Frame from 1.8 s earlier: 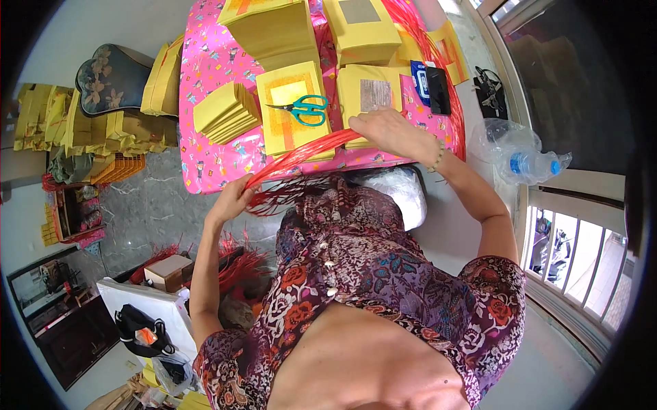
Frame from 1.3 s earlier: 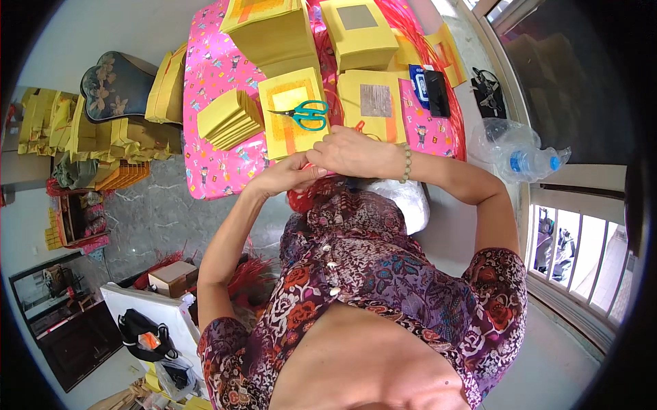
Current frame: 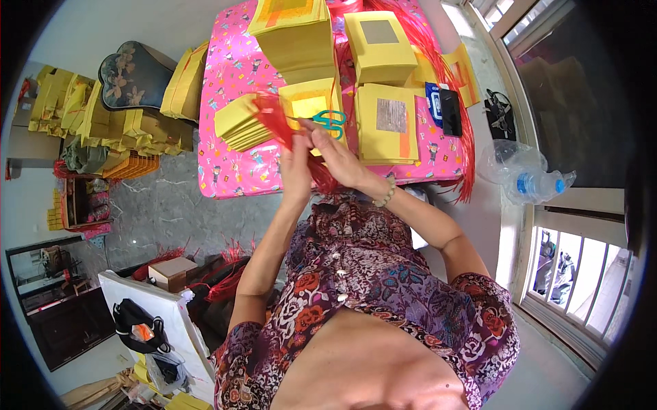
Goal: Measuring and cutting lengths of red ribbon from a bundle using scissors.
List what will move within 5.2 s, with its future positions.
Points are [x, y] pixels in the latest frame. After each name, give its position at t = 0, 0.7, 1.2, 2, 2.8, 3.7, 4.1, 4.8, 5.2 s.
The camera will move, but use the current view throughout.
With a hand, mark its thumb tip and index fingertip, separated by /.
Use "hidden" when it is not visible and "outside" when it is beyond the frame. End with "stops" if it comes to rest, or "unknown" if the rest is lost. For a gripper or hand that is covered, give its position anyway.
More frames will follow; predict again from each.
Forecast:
bundle of red ribbon strands: [293, 138] [281, 177] [316, 185] [319, 168] [315, 166] [311, 181] [294, 150] [291, 147] [271, 164]
left hand: [299, 137]/[310, 135] [128, 197]/[132, 210] [204, 202]/[190, 204] [247, 196]/[247, 185] [277, 189]/[276, 181] [319, 169]/[324, 179] [301, 138]/[312, 145] [282, 129]/[297, 137] [193, 129]/[205, 141]
right hand: [316, 134]/[301, 135] [364, 178]/[370, 185] [368, 167]/[378, 172] [378, 164]/[379, 162] [373, 154]/[374, 151] [352, 145]/[355, 135] [324, 133]/[318, 127] [299, 155]/[294, 128] [312, 181]/[320, 167]

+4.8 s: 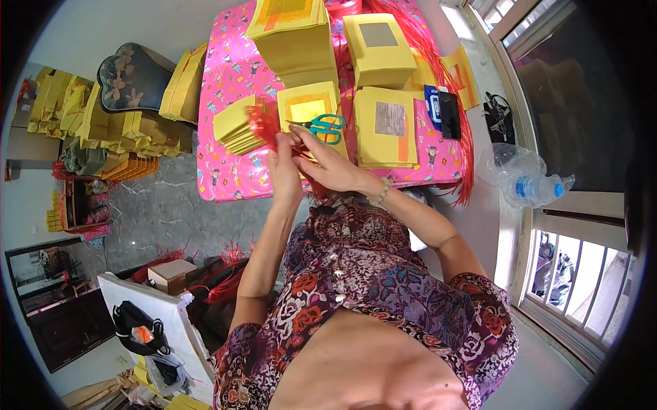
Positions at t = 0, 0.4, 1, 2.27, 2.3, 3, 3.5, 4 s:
bundle of red ribbon strands: [289, 152] [270, 169] [300, 190] [301, 180] [303, 179] [308, 177] [320, 194] [296, 157]
left hand: [281, 134]/[295, 142] [191, 134]/[204, 147] [138, 228]/[144, 230] [259, 204]/[249, 172] [269, 201]/[257, 156] [259, 201]/[257, 192] [335, 186]/[336, 162] [302, 152]/[309, 163]
right hand: [297, 160]/[293, 133] [310, 186]/[318, 171] [394, 174]/[398, 180] [350, 177]/[356, 169] [345, 177]/[351, 168] [372, 167]/[371, 163] [328, 178]/[329, 168] [335, 134]/[333, 136]

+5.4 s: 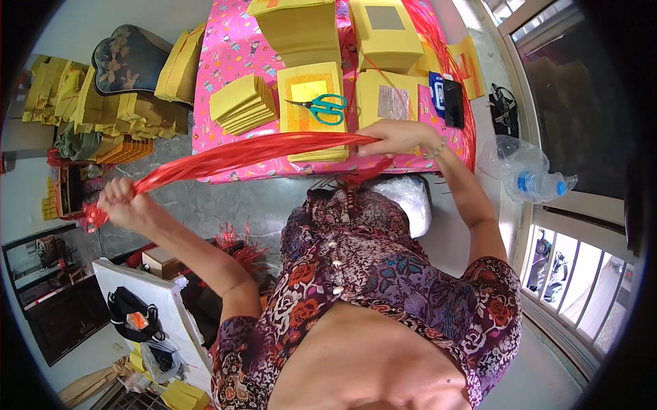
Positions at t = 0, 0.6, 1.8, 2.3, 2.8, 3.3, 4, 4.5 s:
bundle of red ribbon strands: [262, 147] [318, 185] [326, 154] [316, 157] [326, 168] [336, 160] [310, 148] [318, 119]
left hand: [99, 191]/[111, 204] [210, 176]/[183, 176] [313, 176]/[299, 127] [267, 176]/[273, 163] [331, 179]/[333, 140] [345, 166]/[345, 172] [315, 153]/[313, 162] [326, 133]/[325, 121]
right hand: [362, 152]/[367, 148] [370, 161]/[373, 163] [336, 153]/[337, 144] [368, 152]/[368, 142] [344, 162]/[343, 153] [333, 99]/[330, 93] [351, 110]/[338, 116] [335, 96]/[324, 96]

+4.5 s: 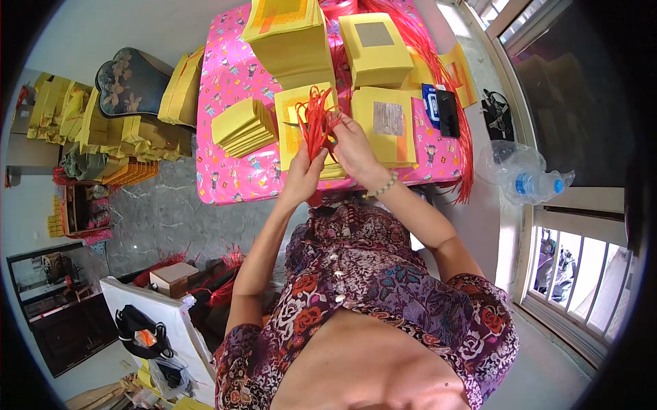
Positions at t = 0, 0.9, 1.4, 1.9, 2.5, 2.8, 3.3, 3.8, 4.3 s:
bundle of red ribbon strands: [316, 138] [291, 146] [256, 184] [308, 169] [291, 183] [311, 190] [305, 176] [321, 184] [317, 180]
left hand: [325, 152]/[323, 140] [272, 126]/[283, 129] [169, 160]/[175, 171] [114, 222]/[120, 231] [302, 198]/[297, 152] [309, 188]/[308, 159] [248, 221]/[247, 202] [315, 191]/[315, 176] [287, 207]/[283, 183]
right hand: [331, 115]/[321, 117] [319, 128]/[302, 139] [308, 197]/[315, 182] [390, 164]/[396, 162] [312, 194]/[317, 184] [322, 191]/[325, 180] [372, 153]/[374, 147] [337, 178]/[336, 173] [355, 155]/[354, 153]

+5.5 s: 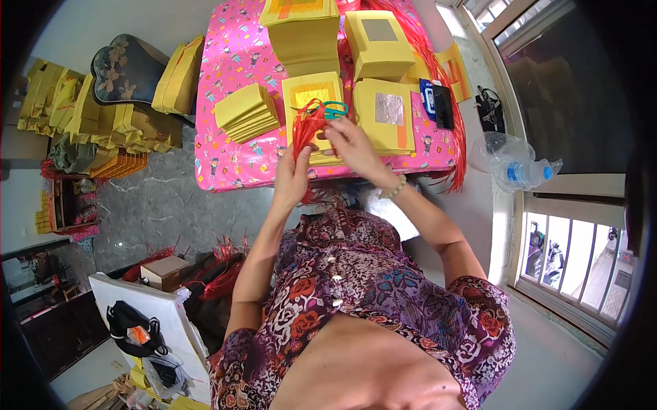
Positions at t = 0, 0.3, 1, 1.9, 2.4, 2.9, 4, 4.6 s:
bundle of red ribbon strands: [304, 138] [302, 137] [277, 157] [322, 178] [314, 161] [329, 155] [335, 155] [339, 156]
left hand: [306, 149]/[311, 146] [310, 145]/[316, 139] [129, 159]/[138, 177] [330, 191]/[317, 150] [261, 186]/[261, 177] [332, 170]/[328, 137] [266, 182]/[270, 171] [344, 168]/[329, 140]
right hand: [326, 130]/[320, 135] [310, 135]/[301, 138] [357, 168]/[354, 170] [323, 184]/[325, 178] [369, 157]/[368, 152] [335, 161]/[339, 153] [389, 150]/[390, 143] [351, 150]/[353, 146]

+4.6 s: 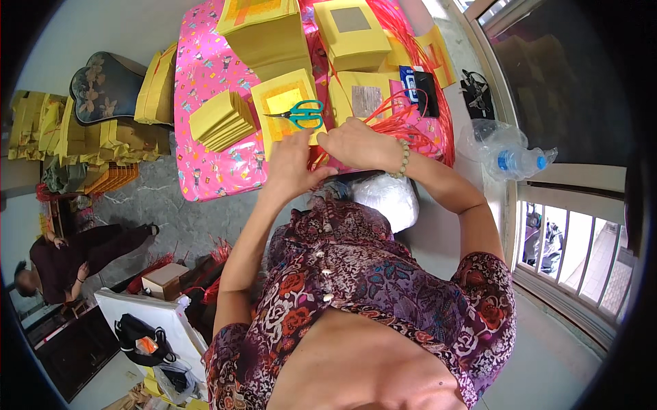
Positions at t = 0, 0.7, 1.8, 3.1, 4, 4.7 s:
bundle of red ribbon strands: [323, 154] [322, 144] [302, 121] [276, 170] [294, 180] [314, 183]
left hand: [330, 165]/[312, 138] [302, 168]/[299, 158] [307, 137]/[316, 129] [159, 173]/[165, 185] [196, 201]/[199, 206] [227, 182]/[212, 184]
right hand: [336, 147]/[337, 142] [360, 130]/[358, 125] [347, 104]/[347, 99] [361, 166]/[366, 161] [367, 180]/[373, 173] [375, 161]/[377, 154]

